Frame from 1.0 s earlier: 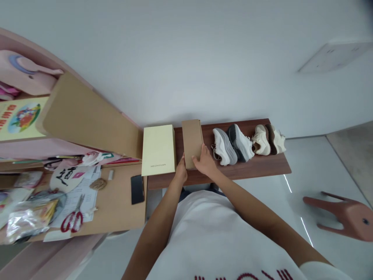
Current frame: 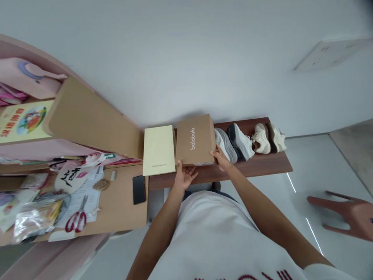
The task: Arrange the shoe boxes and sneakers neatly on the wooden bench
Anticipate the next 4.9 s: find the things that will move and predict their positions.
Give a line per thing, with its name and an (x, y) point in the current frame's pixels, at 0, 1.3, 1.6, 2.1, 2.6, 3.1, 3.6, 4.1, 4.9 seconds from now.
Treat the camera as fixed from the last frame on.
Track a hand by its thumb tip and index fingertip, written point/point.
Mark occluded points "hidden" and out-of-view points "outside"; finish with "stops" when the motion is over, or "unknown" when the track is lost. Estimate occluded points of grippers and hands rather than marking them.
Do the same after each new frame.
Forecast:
white sneaker with gray sole: (226, 146) (226, 146) (226, 146) (226, 146) (225, 142) (220, 136) (216, 136) stops
white sneaker with gray sole: (241, 142) (241, 142) (241, 142) (241, 142) (242, 140) (237, 133) (232, 134) stops
right hand: (210, 151)/(210, 142) (206, 154)/(204, 152) (205, 153)/(204, 152) (250, 151)/(249, 149) (246, 154)/(248, 154) (237, 148)/(238, 147) (232, 150)/(232, 149) (231, 151)/(231, 147) (278, 152)/(276, 147)

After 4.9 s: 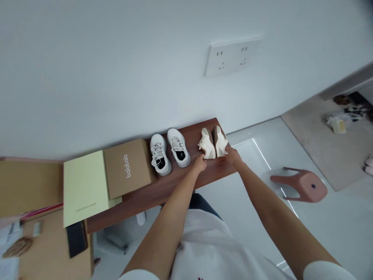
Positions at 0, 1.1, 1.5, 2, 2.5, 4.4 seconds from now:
small cream sneaker: (207, 144) (199, 137) (203, 133) (203, 132) (203, 136) (203, 136)
small cream sneaker: (220, 142) (214, 130) stops
left hand: (205, 161)/(205, 156) (205, 151)/(205, 149) (208, 147)/(208, 146) (210, 146)/(209, 146) (201, 155)/(202, 148) (156, 192)/(152, 185)
right hand: (226, 155)/(225, 150) (219, 143)/(217, 138) (221, 142)/(218, 138) (220, 143)/(217, 138) (217, 144)/(214, 141) (194, 171)/(196, 163)

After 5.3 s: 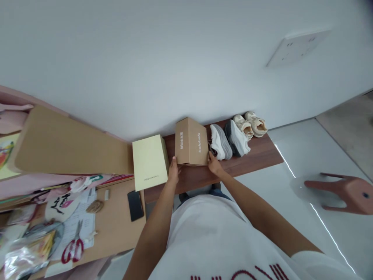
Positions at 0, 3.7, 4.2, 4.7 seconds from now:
pale yellow shoe box: (150, 162) (153, 162) (157, 162) (159, 160)
right hand: (205, 158)/(206, 152) (168, 174)/(169, 169) (180, 177)/(180, 172) (176, 180)/(175, 176)

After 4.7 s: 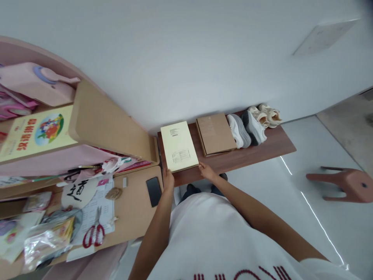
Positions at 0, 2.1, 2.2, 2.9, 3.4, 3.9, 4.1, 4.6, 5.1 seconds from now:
pale yellow shoe box: (180, 146) (179, 146) (178, 146) (175, 148) (168, 144) (169, 143) stops
right hand: (197, 165)/(194, 163) (191, 158)/(189, 156) (191, 158)/(189, 156) (191, 163)/(191, 155) (178, 165)/(177, 159) (178, 162)/(180, 158) (179, 161)/(180, 157) (181, 160)/(182, 156) (182, 159)/(182, 155)

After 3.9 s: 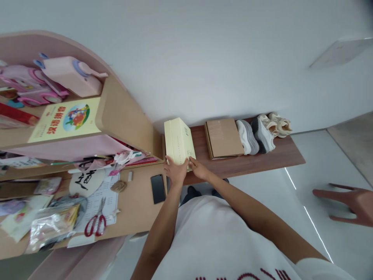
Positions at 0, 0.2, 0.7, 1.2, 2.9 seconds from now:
pale yellow shoe box: (179, 142) (180, 143) (180, 143) (181, 144) (190, 142)
right hand: (186, 161)/(187, 158) (187, 160)/(188, 157) (189, 160)/(189, 156) (190, 159)/(190, 155) (201, 156)/(197, 151)

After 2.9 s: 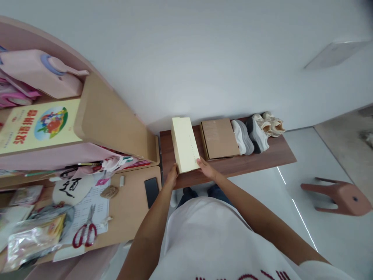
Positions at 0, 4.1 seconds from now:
pale yellow shoe box: (185, 145) (177, 146)
right hand: (197, 159)/(193, 153) (223, 150)/(223, 141)

